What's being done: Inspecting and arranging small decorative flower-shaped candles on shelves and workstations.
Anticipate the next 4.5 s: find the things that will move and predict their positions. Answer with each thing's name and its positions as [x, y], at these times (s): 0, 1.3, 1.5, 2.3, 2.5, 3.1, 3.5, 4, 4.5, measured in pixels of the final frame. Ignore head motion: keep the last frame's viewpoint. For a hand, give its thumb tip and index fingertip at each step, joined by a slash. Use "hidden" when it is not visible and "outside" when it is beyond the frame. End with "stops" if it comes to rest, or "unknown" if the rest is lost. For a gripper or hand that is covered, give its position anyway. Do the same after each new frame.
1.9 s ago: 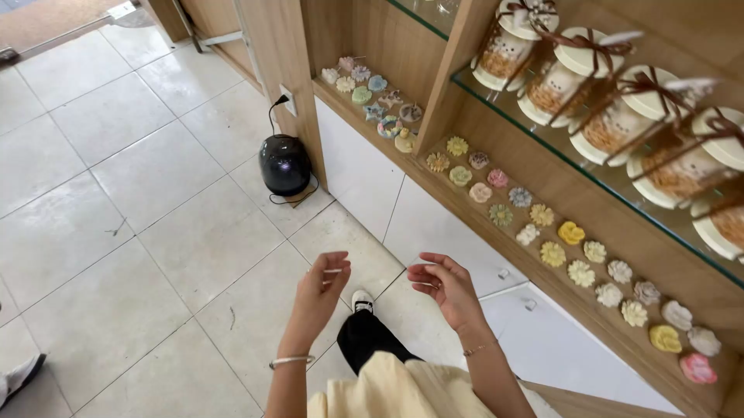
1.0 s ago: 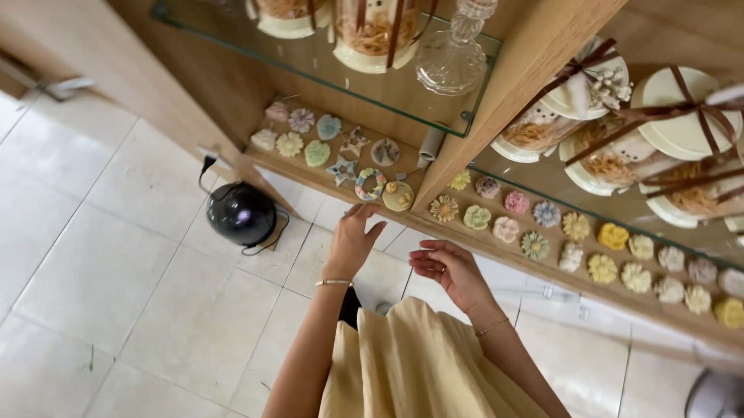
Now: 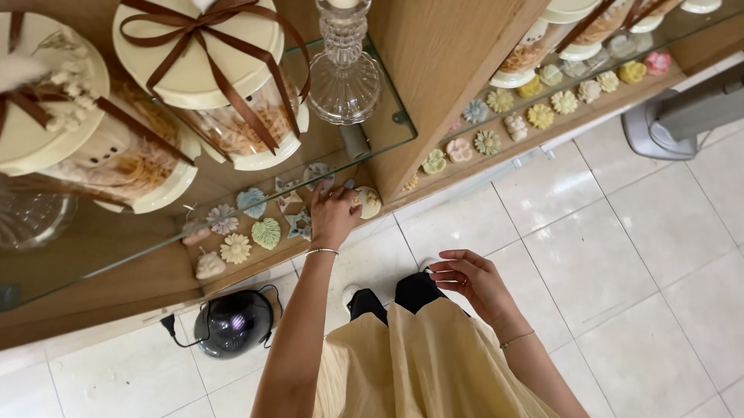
cream round wax disc with yellow flowers: [366, 202] [732, 332] outside outside outside outside outside outside outside
left hand: [360, 206]/[356, 197] [741, 362]/outside outside outside outside outside outside outside outside
right hand: [454, 259]/[441, 256] outside/[736, 300] outside outside outside outside outside outside outside

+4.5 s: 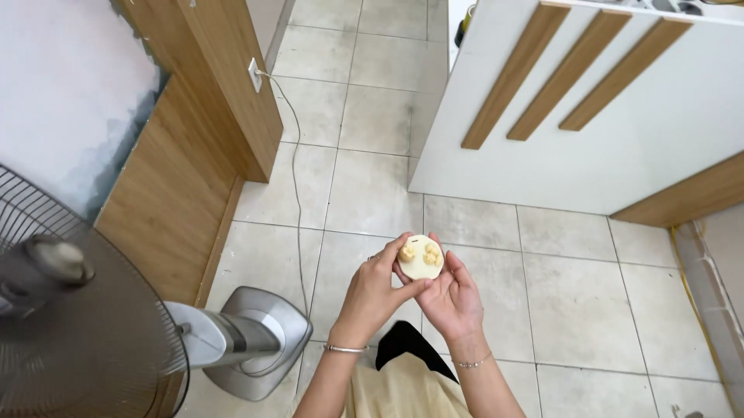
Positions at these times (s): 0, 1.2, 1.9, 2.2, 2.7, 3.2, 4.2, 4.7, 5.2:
cream round wax disc with yellow flowers: [421, 258] outside outside outside outside outside outside outside outside
left hand: [429, 285]/[407, 236] outside outside outside outside outside outside outside outside
right hand: [448, 255]/[429, 231] outside outside outside outside outside outside outside outside

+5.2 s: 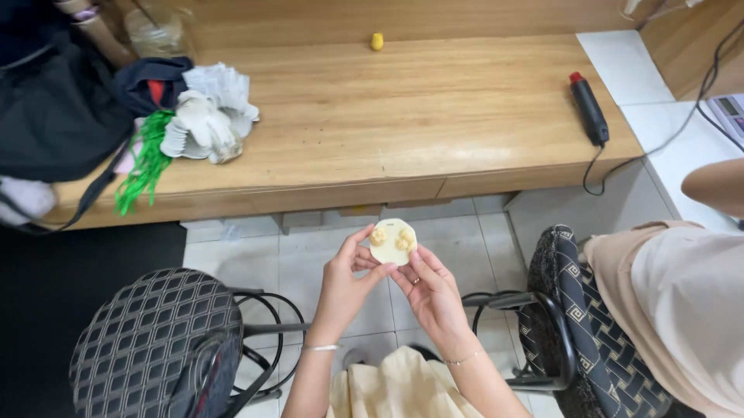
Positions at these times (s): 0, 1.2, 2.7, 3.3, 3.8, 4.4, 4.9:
cream round wax disc with yellow flowers: [393, 242] [397, 58] [391, 56] [390, 52] [388, 40] [388, 40] hidden
left hand: [393, 266]/[373, 226] [369, 120]/[361, 117] [348, 104]/[342, 104] [352, 99]/[345, 100] [367, 84]/[362, 83] [337, 91]/[331, 91] [257, 192]/[238, 191]
right hand: [417, 255]/[407, 243] [407, 65]/[405, 67] [399, 57]/[397, 59] [404, 53]/[399, 57] [414, 93]/[408, 89] [358, 74]/[347, 77] [258, 163]/[249, 173]

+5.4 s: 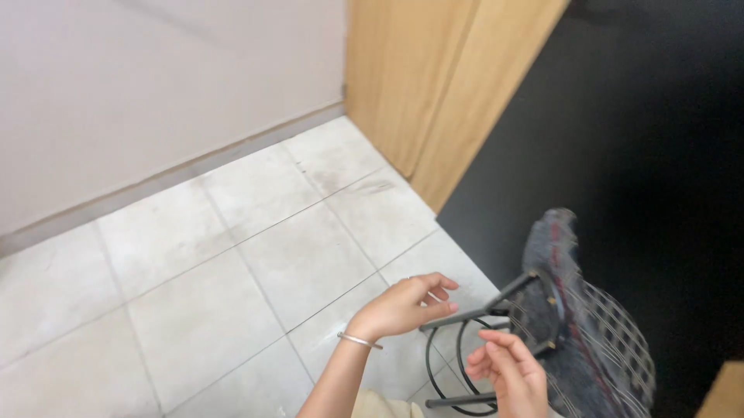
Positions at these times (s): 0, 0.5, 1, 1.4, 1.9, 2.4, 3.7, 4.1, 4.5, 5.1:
left hand: [454, 308]/[452, 291] [330, 242]/[327, 236] [203, 270]/[198, 272] [65, 272]/[64, 273] outside outside outside unknown
right hand: [494, 346]/[482, 335] [377, 192]/[368, 191] [230, 188]/[221, 192] [130, 205]/[123, 211] outside outside outside outside unknown

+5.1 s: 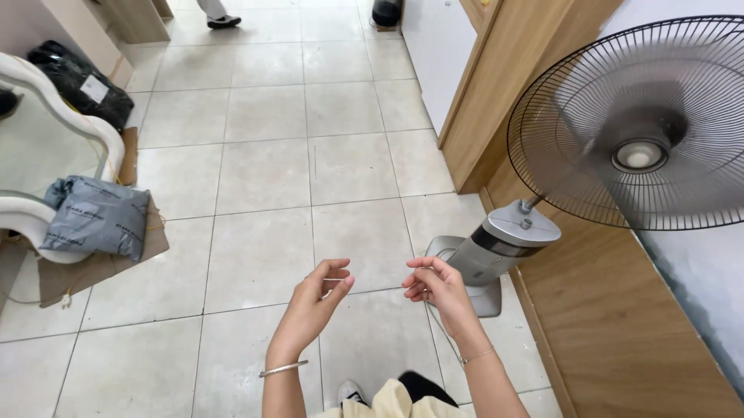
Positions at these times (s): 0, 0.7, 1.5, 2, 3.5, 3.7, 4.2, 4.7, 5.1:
left hand: [354, 281]/[350, 268] [331, 104]/[332, 103] outside outside outside outside outside outside outside
right hand: [421, 271]/[412, 269] [391, 64]/[384, 64] unknown

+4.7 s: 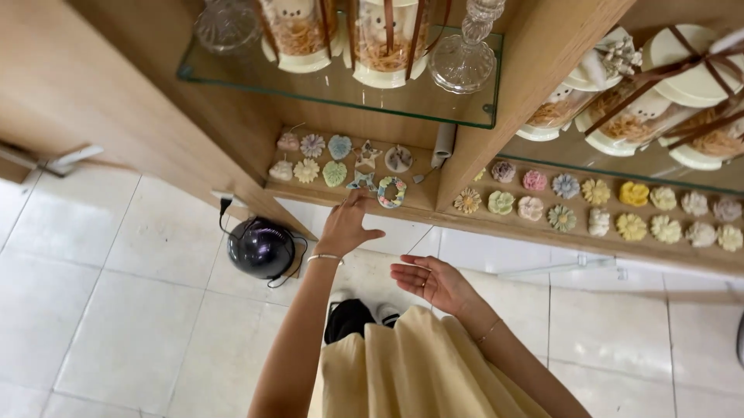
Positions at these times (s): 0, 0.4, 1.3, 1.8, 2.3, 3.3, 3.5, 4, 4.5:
pastel floral wreath-shaped wax ring: [392, 192] [397, 187] [422, 237] outside outside outside outside outside outside
left hand: [382, 237]/[374, 203] [387, 212]/[395, 165] [417, 262]/[433, 198] outside outside outside outside outside outside
right hand: [419, 259]/[404, 260] [426, 238]/[410, 233] [446, 313]/[433, 292] outside outside outside outside outside outside

